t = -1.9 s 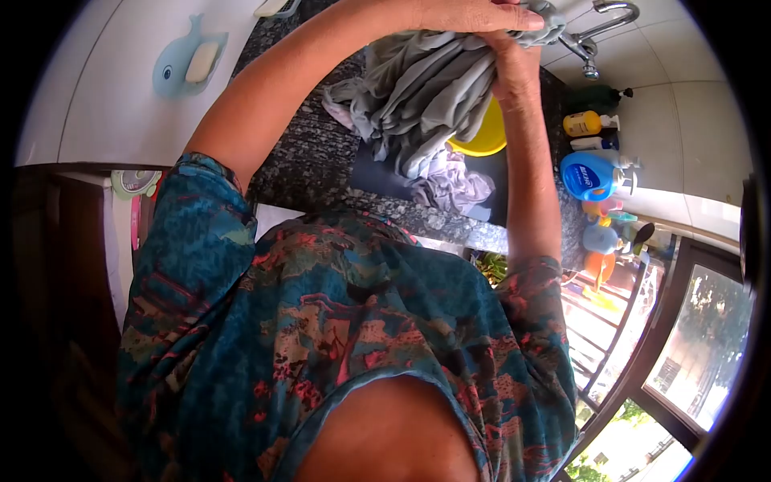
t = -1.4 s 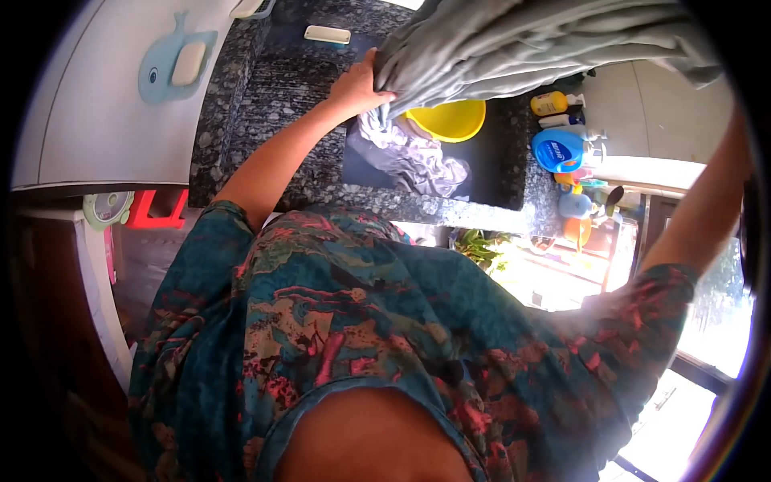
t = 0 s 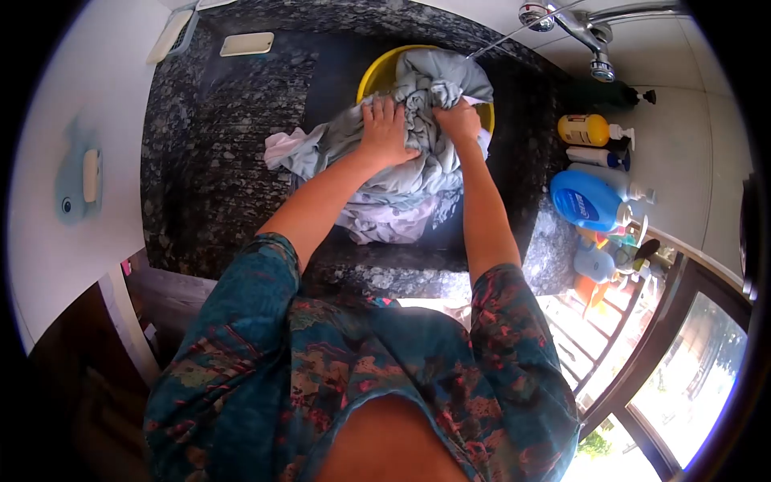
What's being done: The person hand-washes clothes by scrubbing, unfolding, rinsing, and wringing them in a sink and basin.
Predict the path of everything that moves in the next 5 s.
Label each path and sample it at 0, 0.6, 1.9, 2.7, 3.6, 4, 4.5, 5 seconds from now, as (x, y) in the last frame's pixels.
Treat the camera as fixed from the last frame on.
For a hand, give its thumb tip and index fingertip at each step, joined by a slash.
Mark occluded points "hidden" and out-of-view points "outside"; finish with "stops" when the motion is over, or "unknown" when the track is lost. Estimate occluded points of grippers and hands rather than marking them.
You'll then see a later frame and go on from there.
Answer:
grey garment: (404, 139) (404, 146) (243, 163) (240, 131) (258, 142) (252, 149) (248, 134) (165, 191)
pale lilac floral garment: (388, 221) (388, 221) (318, 194) (342, 152) (343, 139) (352, 167) (355, 173) (280, 139)
left hand: (415, 148)/(399, 105) (401, 141)/(392, 105) (220, 106)/(219, 94) (221, 126)/(228, 127) (236, 103)/(241, 112) (237, 135)/(241, 144) (200, 139)/(199, 133) (192, 182)/(207, 180)
right hand: (435, 108)/(454, 104) (419, 102)/(424, 101) (216, 123)/(253, 102) (227, 142)/(237, 124) (243, 106)/(253, 108) (242, 142)/(248, 137) (229, 128)/(243, 126) (232, 266)/(215, 175)

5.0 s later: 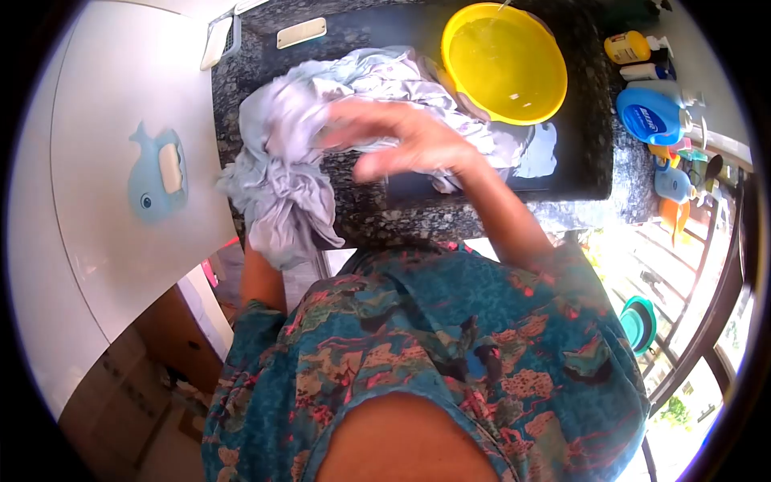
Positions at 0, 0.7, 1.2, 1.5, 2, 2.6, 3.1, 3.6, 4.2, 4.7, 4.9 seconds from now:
grey garment: (259, 163) (346, 134) (305, 140) (330, 166) (340, 155) (335, 154) (331, 158) (341, 155) (342, 173) (340, 160) (343, 163)
pale lilac floral garment: (361, 102) (423, 106) (409, 111) (349, 105) (420, 101) (418, 107) (413, 102) (416, 96) (422, 107) (437, 120) (425, 118)
left hand: (288, 146)/(300, 146) (314, 191)/(297, 148) (334, 184)/(318, 169) (272, 82)/(276, 84) (320, 101)/(317, 105) (318, 124)/(318, 125) (314, 103)/(311, 113) (320, 92)/(321, 101) (329, 129)/(327, 136) (325, 105)/(321, 113) (329, 105)/(344, 114)
right hand: (366, 179)/(325, 114) (375, 36)/(379, 21) (306, 96)/(299, 88) (293, 83)/(279, 72) (326, 101)/(338, 105) (332, 112)/(341, 114) (327, 106)/(336, 115) (324, 85)/(335, 92) (334, 126)/(344, 131) (344, 88)/(343, 82) (435, 128)/(446, 97)

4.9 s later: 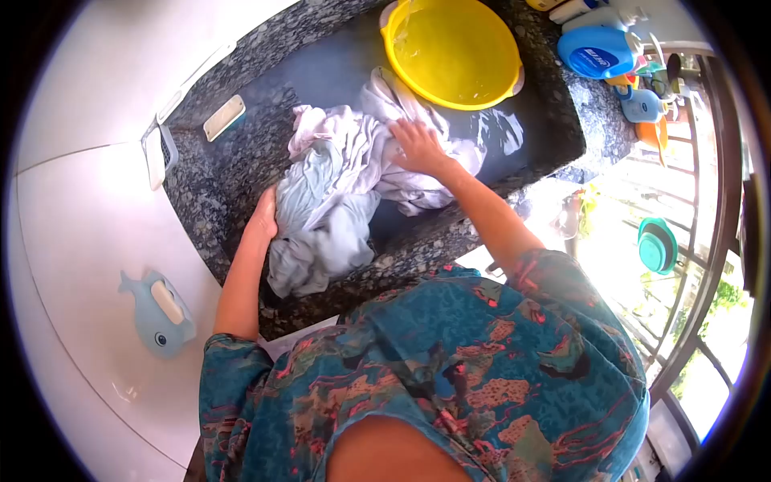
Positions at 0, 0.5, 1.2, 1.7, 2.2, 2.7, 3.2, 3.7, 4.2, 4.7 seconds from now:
grey garment: (319, 229) (240, 235) (340, 257) (323, 232) stops
pale lilac floral garment: (379, 151) (338, 199) (302, 156) (295, 173) (322, 154) (330, 126) (331, 118) (336, 121) (338, 120) (321, 130)
yellow plastic basin: (453, 51) (453, 51) (453, 51) (453, 51) (453, 51) (453, 51) (453, 51) (453, 51) (467, 89) (458, 82)
left hand: (284, 179)/(302, 180) (203, 228)/(228, 211) (281, 236)/(303, 222) (214, 174)/(219, 169) (269, 183)/(274, 179) (254, 180)/(263, 174) (253, 146)/(246, 155) (259, 161)/(264, 173) (258, 164)/(262, 171) (263, 180)/(270, 189)
right hand: (392, 158)/(391, 122) (385, 176)/(385, 117) (292, 93)/(272, 79) (237, 143)/(225, 126) (281, 190)/(277, 176) (272, 188)/(277, 185) (264, 141)/(273, 128) (265, 152)/(276, 152) (396, 95)/(409, 83) (374, 158)/(361, 118)

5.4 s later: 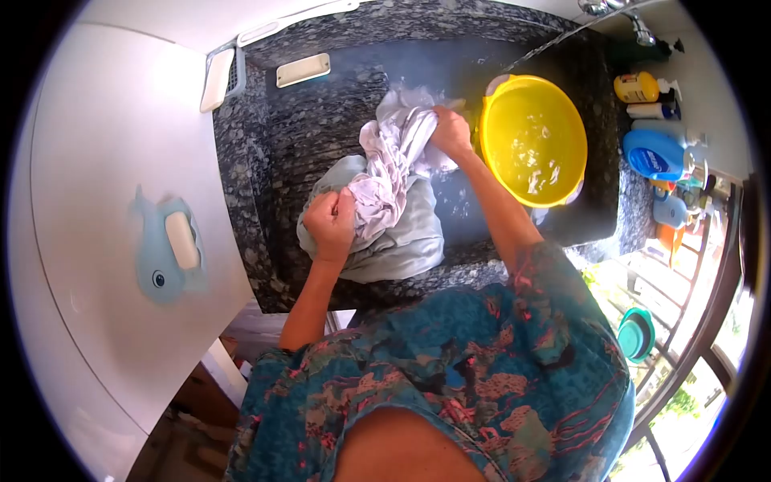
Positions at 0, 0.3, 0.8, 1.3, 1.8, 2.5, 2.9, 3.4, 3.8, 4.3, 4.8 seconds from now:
grey garment: (398, 239) (398, 239) (398, 239) (398, 239) (398, 239) (398, 239) (378, 259) (373, 243) (373, 237) (346, 214) (370, 236)
pale lilac floral garment: (392, 157) (362, 154) (352, 154) (356, 156) (358, 188) (350, 189) (347, 206) (357, 187) (349, 164) (363, 216) (357, 194)
left hand: (345, 192)/(337, 211) (359, 231)/(350, 243) (299, 105)/(278, 101) (310, 85)/(334, 86) (331, 150)/(330, 148) (323, 103)/(331, 118) (310, 193)/(315, 185) (330, 153)/(330, 158) (323, 111)/(317, 114) (350, 231)/(340, 226) (340, 167)/(335, 166)
right hand: (428, 122)/(430, 110) (366, 103)/(358, 91) (346, 148)/(322, 126) (361, 87)/(372, 86) (345, 144)/(350, 142) (315, 180)/(312, 165) (334, 229)/(328, 177) (347, 149)/(346, 147) (335, 113)/(341, 106) (365, 239)/(362, 218) (358, 165)/(354, 163)

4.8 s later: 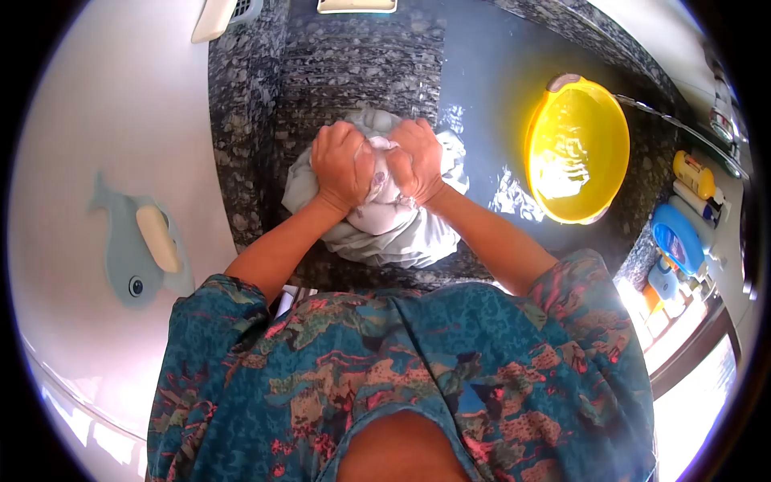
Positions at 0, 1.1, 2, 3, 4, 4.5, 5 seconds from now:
grey garment: (385, 235) (435, 215) (435, 207) (440, 209) (432, 221) (413, 229) (413, 229)
pale lilac floral garment: (381, 181) (389, 145) (385, 143) (394, 146) (400, 142) (391, 136) (391, 136)
yellow plastic basin: (577, 149) (560, 132) (516, 93) stops
round metal drain stopper: hidden hidden hidden hidden (519, 125) (530, 146) (407, 26)
left hand: (371, 150)/(364, 143) (392, 164)/(361, 140) (391, 162)/(364, 140) (403, 166)/(376, 144) (404, 167)/(373, 150) (401, 171)/(361, 152) (398, 176)/(359, 157)
right hand: (394, 153)/(389, 147) (581, 197)/(600, 191) (602, 94)/(607, 86) (606, 96)/(604, 95) (545, 162)/(546, 158) (539, 167)/(538, 161) (405, 67)/(415, 40)

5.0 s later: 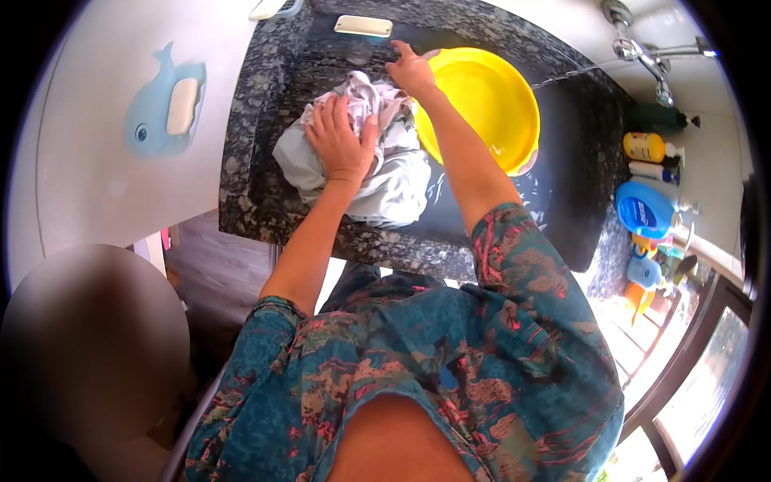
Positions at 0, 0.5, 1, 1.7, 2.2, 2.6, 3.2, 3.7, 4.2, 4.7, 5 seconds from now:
grey garment: (379, 187) (379, 187) (375, 189) (357, 193) (347, 183) (338, 167) (322, 155) (359, 190) (422, 175) (428, 184) (431, 190)
pale lilac floral garment: (367, 111) (367, 111) (367, 121) (354, 148) (354, 156) (354, 150) (358, 162) (346, 135) (248, 187) (242, 115) (243, 51)
round metal drain stopper: (393, 51) (353, 46) (353, 46) (353, 46) (353, 46) (353, 46) (353, 46) (353, 46) (353, 46) hidden hidden
left hand: (372, 120)/(345, 99) (375, 118)/(348, 96) (347, 82)/(336, 78) (340, 110)/(333, 109) (341, 121)/(337, 115) (347, 130)/(339, 123) (344, 138)/(340, 145) (318, 105)/(321, 102) (286, 159)/(291, 141) unknown
right hand: (386, 63)/(395, 49) (463, 174)/(469, 166) (495, 117)/(486, 117) (360, 105)/(366, 108) (352, 128)/(356, 114) (352, 135)/(357, 109) (354, 137)/(355, 130) (367, 103)/(368, 101) (319, 106)/(300, 118) unknown

